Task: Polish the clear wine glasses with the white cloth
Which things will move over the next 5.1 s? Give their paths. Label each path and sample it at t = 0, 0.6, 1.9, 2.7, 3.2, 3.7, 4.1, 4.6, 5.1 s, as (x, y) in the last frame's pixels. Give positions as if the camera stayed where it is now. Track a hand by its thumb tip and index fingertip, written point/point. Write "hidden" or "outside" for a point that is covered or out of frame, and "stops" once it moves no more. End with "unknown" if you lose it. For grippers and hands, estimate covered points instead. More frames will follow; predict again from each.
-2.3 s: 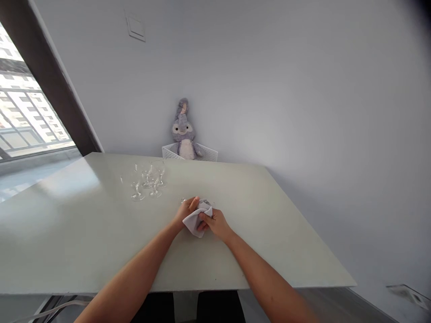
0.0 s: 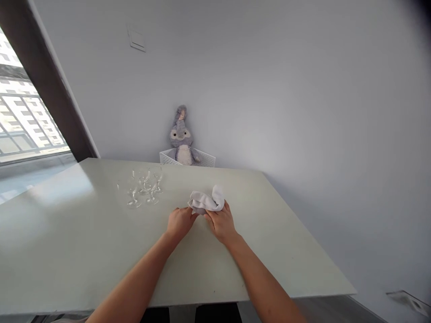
white cloth: (207, 201) (209, 208) (204, 212) (181, 241) (181, 241) (181, 241) (181, 241) (182, 235) (214, 218)
clear wine glass: (199, 205) (207, 210) (190, 207) (200, 217) (246, 194) (258, 189) stops
clear wine glass: (150, 188) (150, 188) (150, 188) (150, 188) (150, 188) (150, 188) (150, 188) (153, 189) (184, 190)
left hand: (196, 213)/(192, 218) (203, 215)/(203, 204) (193, 201)/(189, 196) (208, 223)/(195, 202) (188, 203)/(186, 195) (157, 198)/(153, 197) unknown
right hand: (205, 217)/(200, 207) (223, 200)/(212, 201) (203, 220)/(197, 215) (201, 219)/(199, 216) (241, 194)/(239, 195) (255, 195)/(256, 193) (230, 203)/(229, 201) (187, 245)/(183, 243) (228, 202)/(220, 200)

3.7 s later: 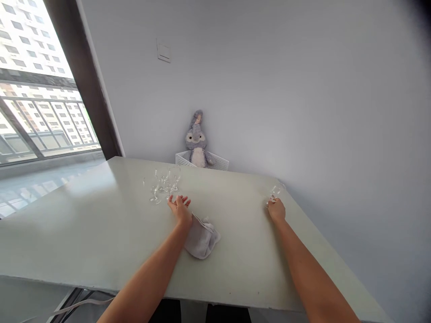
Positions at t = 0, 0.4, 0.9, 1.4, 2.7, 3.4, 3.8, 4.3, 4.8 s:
white cloth: (201, 239) (201, 239) (200, 232) (231, 220) (216, 228) (223, 223) (219, 227) stops
clear wine glass: (169, 188) (169, 188) (173, 188) (204, 190) (216, 210) (221, 207) (219, 210) stops
right hand: (271, 201)/(272, 200) (247, 207)/(245, 205) (204, 243)/(200, 241) (245, 205)/(237, 202) (220, 220)/(217, 215) (228, 212)/(223, 209) (221, 219)/(218, 217) (217, 225)/(216, 218) (217, 225)/(217, 216)

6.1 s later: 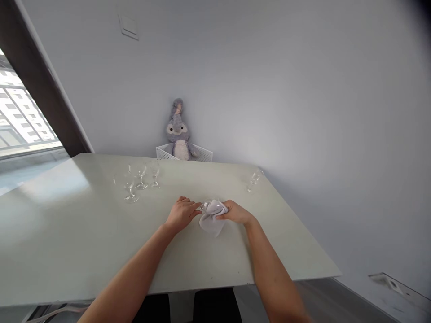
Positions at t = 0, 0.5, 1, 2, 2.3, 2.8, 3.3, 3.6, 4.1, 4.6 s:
white cloth: (213, 218) (216, 189) (211, 206) (210, 209) (200, 214) (189, 210) (199, 215) (194, 223) (197, 237) (197, 237)
clear wine glass: (208, 207) (193, 191) (209, 208) (209, 193) (194, 201) (179, 195) (184, 195) (177, 190) (209, 212) (235, 179)
left hand: (202, 211)/(202, 206) (187, 201)/(187, 201) (202, 213)/(199, 214) (201, 205)/(206, 202) (198, 200)/(198, 193) (182, 190)/(188, 196) (187, 192)/(184, 187) (188, 194)/(175, 184) (212, 221)/(206, 201) (203, 206)/(199, 193)
right hand: (217, 219)/(212, 215) (215, 203)/(211, 193) (215, 197)/(209, 200) (208, 201)/(205, 205) (200, 208)/(198, 216) (195, 221)/(193, 205) (200, 209)/(200, 198) (197, 211)/(189, 214) (202, 209)/(201, 204) (229, 184)/(228, 186)

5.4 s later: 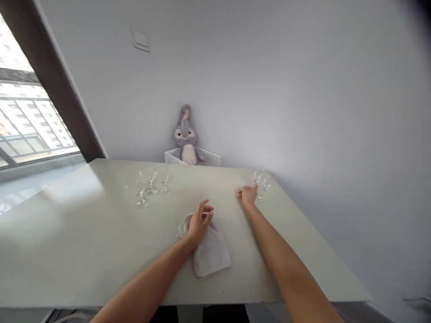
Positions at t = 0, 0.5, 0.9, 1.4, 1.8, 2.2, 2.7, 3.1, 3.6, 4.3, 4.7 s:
white cloth: (208, 248) (208, 248) (206, 244) (226, 217) (215, 218) (216, 227) (212, 229) (216, 230) (217, 228) (225, 230) (234, 231)
clear wine glass: (164, 181) (164, 181) (167, 181) (193, 189) (205, 198) (213, 205) (211, 210) (211, 208) (212, 206) (217, 210) (221, 223)
left hand: (211, 212)/(209, 202) (165, 184)/(166, 183) (159, 178)/(163, 180) (189, 187)/(188, 187) (207, 201)/(202, 192) (216, 212)/(211, 197) (210, 204)/(213, 205) (213, 210)/(215, 200) (213, 209)/(214, 199) (210, 214)/(210, 211) (214, 229)/(204, 236)
right hand: (245, 187)/(256, 184) (210, 214)/(204, 213) (208, 218)/(212, 224) (235, 200)/(238, 207) (216, 213)/(216, 199) (212, 217)/(208, 206) (209, 225)/(204, 213) (216, 217)/(210, 209) (218, 213)/(212, 207) (222, 218)/(217, 213) (237, 230)/(231, 227)

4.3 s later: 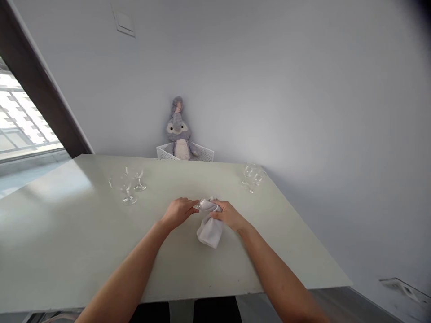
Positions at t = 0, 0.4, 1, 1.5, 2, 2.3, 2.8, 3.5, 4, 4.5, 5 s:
white cloth: (210, 225) (219, 226) (205, 199) (223, 215) (208, 205) (208, 202) (207, 203) (205, 215) (207, 208) (198, 222) (210, 220)
clear wine glass: (205, 205) (207, 218) (200, 203) (217, 212) (207, 195) (207, 194) (198, 199) (193, 200) (187, 194) (182, 195) (234, 188)
left hand: (199, 209)/(200, 207) (201, 224)/(191, 232) (196, 212)/(194, 216) (208, 217)/(211, 209) (201, 210)/(204, 198) (202, 213)/(208, 201) (202, 203)/(196, 191) (196, 199)/(198, 194) (191, 196)/(187, 188) (190, 199)/(175, 188) (210, 217)/(209, 202)
right hand: (211, 213)/(206, 208) (225, 225)/(219, 222) (200, 216)/(194, 203) (224, 195)/(220, 200) (207, 204)/(208, 193) (205, 204)/(205, 197) (203, 208)/(204, 205) (202, 217)/(200, 214) (204, 206)/(203, 206) (202, 209)/(203, 204) (225, 194)/(225, 194)

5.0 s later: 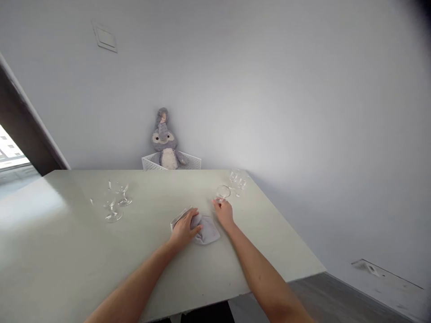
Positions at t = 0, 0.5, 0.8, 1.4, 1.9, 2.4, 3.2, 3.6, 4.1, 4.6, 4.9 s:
white cloth: (201, 228) (201, 230) (202, 229) (195, 230) (195, 230) (191, 226) (191, 228) (193, 235) (192, 232) (196, 231) (195, 229)
clear wine glass: (222, 195) (229, 190) (228, 185) (226, 183) stops
clear wine glass: (106, 206) (106, 206) (106, 206) (106, 206) (106, 206) (115, 199) (187, 209) (188, 209) (188, 211) (189, 209) (190, 208)
left hand: (201, 226)/(199, 210) (201, 230)/(205, 219) (201, 229)/(205, 219) (161, 204)/(158, 199) (92, 210)/(107, 210) (101, 199)/(114, 199) (191, 211)/(188, 201) (192, 213)/(193, 202) (193, 215)/(193, 200) (191, 212)/(192, 199) (191, 212)/(194, 200)
right hand: (214, 201)/(214, 201) (225, 195)/(224, 199) (225, 192)/(223, 194) (226, 195)/(225, 190) (199, 209)/(200, 213) (190, 220)/(191, 226) (190, 223)/(187, 209) (194, 220)/(190, 213) (194, 220)/(192, 211) (195, 219)/(192, 211) (197, 217)/(194, 211)

